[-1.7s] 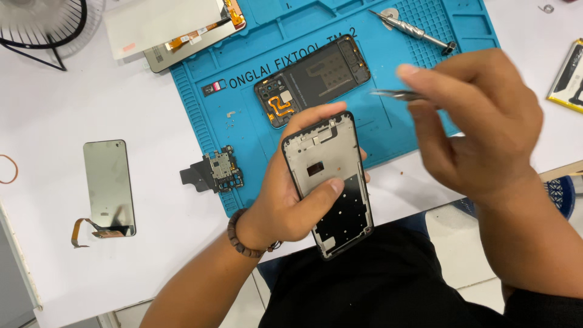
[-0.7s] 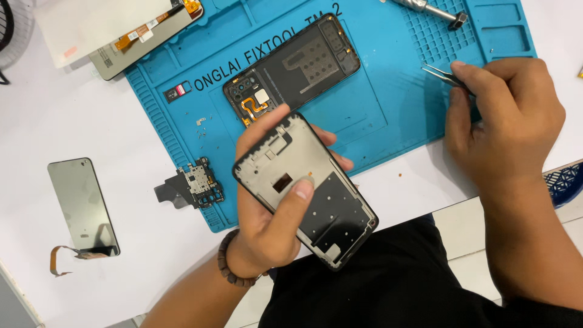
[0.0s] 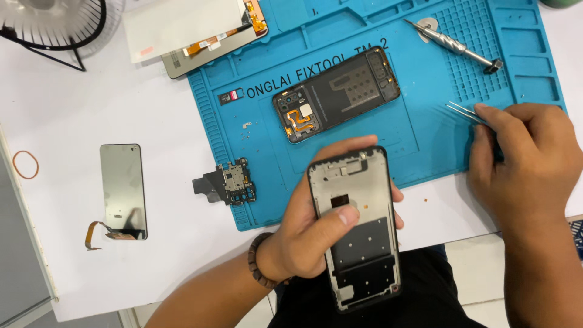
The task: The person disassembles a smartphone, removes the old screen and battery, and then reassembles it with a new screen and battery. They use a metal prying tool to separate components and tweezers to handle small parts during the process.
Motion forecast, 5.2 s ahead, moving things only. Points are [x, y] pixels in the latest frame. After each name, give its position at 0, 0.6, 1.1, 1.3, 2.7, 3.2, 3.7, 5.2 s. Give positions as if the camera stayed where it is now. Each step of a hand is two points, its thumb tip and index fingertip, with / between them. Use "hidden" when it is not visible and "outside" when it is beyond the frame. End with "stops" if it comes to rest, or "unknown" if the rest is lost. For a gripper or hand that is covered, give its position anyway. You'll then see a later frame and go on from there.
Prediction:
black and silver phone midframe: [355, 228] [346, 211] [311, 189] [247, 163] [195, 155] [198, 159] [229, 146] [377, 139]
metal tweezers: [478, 119] [474, 115] [490, 126] [502, 136] stops
blue-edged phone back housing: [336, 95] [336, 95] [336, 95] [336, 95] [328, 100] hidden hidden [329, 104]
left hand: [355, 209]/[372, 142] [340, 181]/[360, 126] [318, 177]/[314, 98] [245, 156]/[250, 69] [176, 159]/[215, 115] [180, 154]/[200, 110] [209, 141]/[182, 69] [382, 193]/[369, 163]
right hand: [488, 124]/[482, 107] [491, 122]/[481, 108] [519, 150]/[507, 143] outside [328, 81]/[330, 55] unknown

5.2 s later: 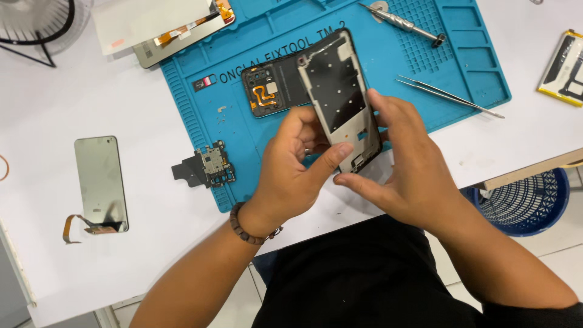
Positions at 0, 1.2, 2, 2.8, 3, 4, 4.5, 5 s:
black and silver phone midframe: [340, 102] [351, 140] [340, 142] stops
left hand: [347, 147]/[335, 124] [278, 112]/[253, 49] [368, 151]/[360, 164] [481, 204]/[486, 191] [525, 166]/[557, 170] outside outside [570, 154]/outside
right hand: [341, 177]/[372, 92] [402, 154]/[386, 107] outside unknown

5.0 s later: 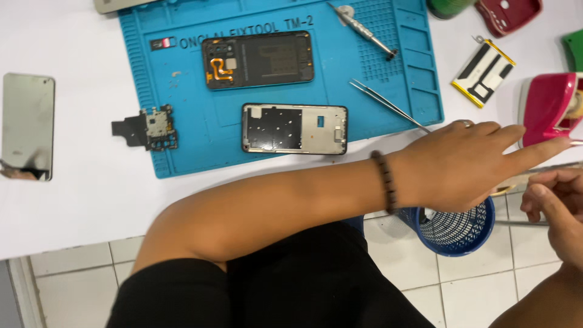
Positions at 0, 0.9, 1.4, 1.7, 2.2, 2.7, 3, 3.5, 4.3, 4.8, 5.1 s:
blue-edged phone back housing: [258, 60] [254, 56] [270, 154] [270, 184] [256, 239] stops
small piece of clear tape: hidden hidden hidden hidden [282, 213] [277, 223] [277, 222] [277, 226] [272, 229] hidden hidden
left hand: [492, 174]/[558, 140] [173, 110]/[163, 82] [250, 130]/[235, 125] [264, 151]/[249, 150] [267, 215]/[257, 204] [268, 216]/[258, 206] [267, 215]/[258, 206] [268, 216]/[256, 207] [263, 215]/[252, 211] stops
right hand: [535, 181]/[535, 179] [284, 94]/[268, 1] [267, 195]/[303, 134] [260, 225]/[304, 172] [295, 212]/[289, 218] [283, 220]/[284, 231] [280, 221]/[282, 231] [279, 221]/[282, 229] [272, 227]/[280, 232] [270, 226]/[278, 230] [269, 227]/[276, 228]

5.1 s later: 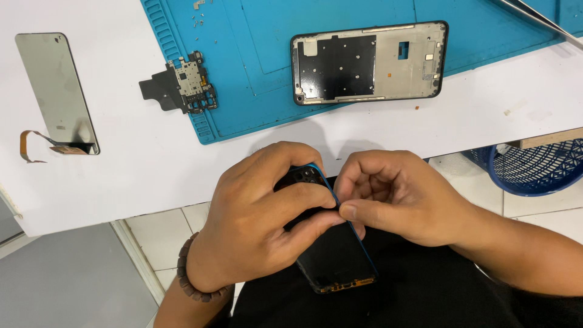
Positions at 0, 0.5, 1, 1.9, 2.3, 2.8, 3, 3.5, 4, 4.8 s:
blue-edged phone back housing: [328, 231] [325, 231] [325, 233] [327, 234] [326, 238] [317, 226] [313, 224] [312, 219] [320, 201] [321, 197]
small piece of clear tape: hidden hidden [339, 206] hidden hidden [320, 190] [312, 187] hidden hidden hidden
left hand: [339, 213]/[329, 202] [337, 213]/[324, 203] [339, 216]/[322, 205] [338, 217]/[325, 207] [337, 222]/[324, 211] [323, 210]/[302, 197] [318, 205]/[296, 195] [315, 200]/[292, 189] [322, 182]/[294, 173] [323, 178]/[295, 172]
right hand: [340, 209]/[347, 208] [347, 216]/[342, 213] [349, 213]/[352, 221] [342, 221]/[344, 216] [345, 206]/[332, 207] [342, 265]/[332, 191] [337, 243]/[322, 187] [339, 236]/[317, 183] [353, 212]/[343, 176] [351, 204]/[346, 166]

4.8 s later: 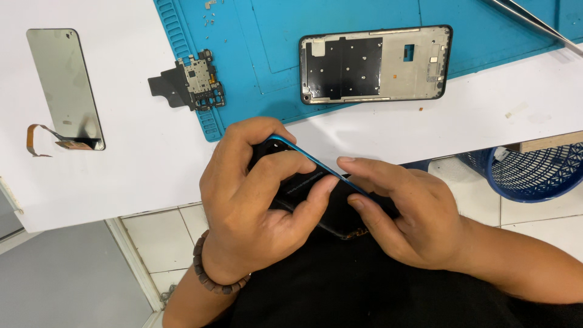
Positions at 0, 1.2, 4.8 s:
blue-edged phone back housing: [328, 191] [329, 182] outside
left hand: [332, 170]/[305, 164] [332, 160]/[304, 150] outside
right hand: [356, 200]/[352, 162] [361, 186]/[356, 151] [447, 100]/[461, 81]

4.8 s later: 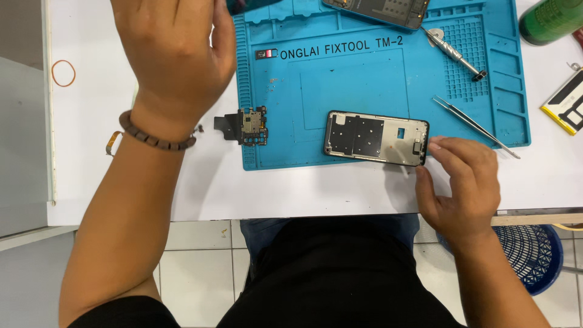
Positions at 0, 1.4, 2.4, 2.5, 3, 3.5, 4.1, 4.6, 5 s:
black and silver phone midframe: [376, 138] [376, 138] [376, 138] [376, 138] [382, 135] [384, 117] [385, 112] [379, 113] [374, 112]
new screen with labels and orange flex cable: hidden [465, 94] [475, 139] [521, 131] outside outside outside [573, 101] [543, 105]
left hand: outside/[211, 9] [371, 192]/[352, 137] [347, 166]/[344, 117] [347, 175]/[344, 119] [345, 156]/[354, 102] [373, 145]/[370, 67] [377, 147]/[368, 62] [371, 145]/[360, 63] [364, 146]/[351, 62]
right hand: [424, 161]/[432, 149] [524, 128]/[431, 83] [506, 175]/[433, 121] [535, 178]/[475, 120] outside [537, 157]/outside [538, 154]/[582, 87] [523, 150]/[562, 84] [498, 154]/[529, 94]

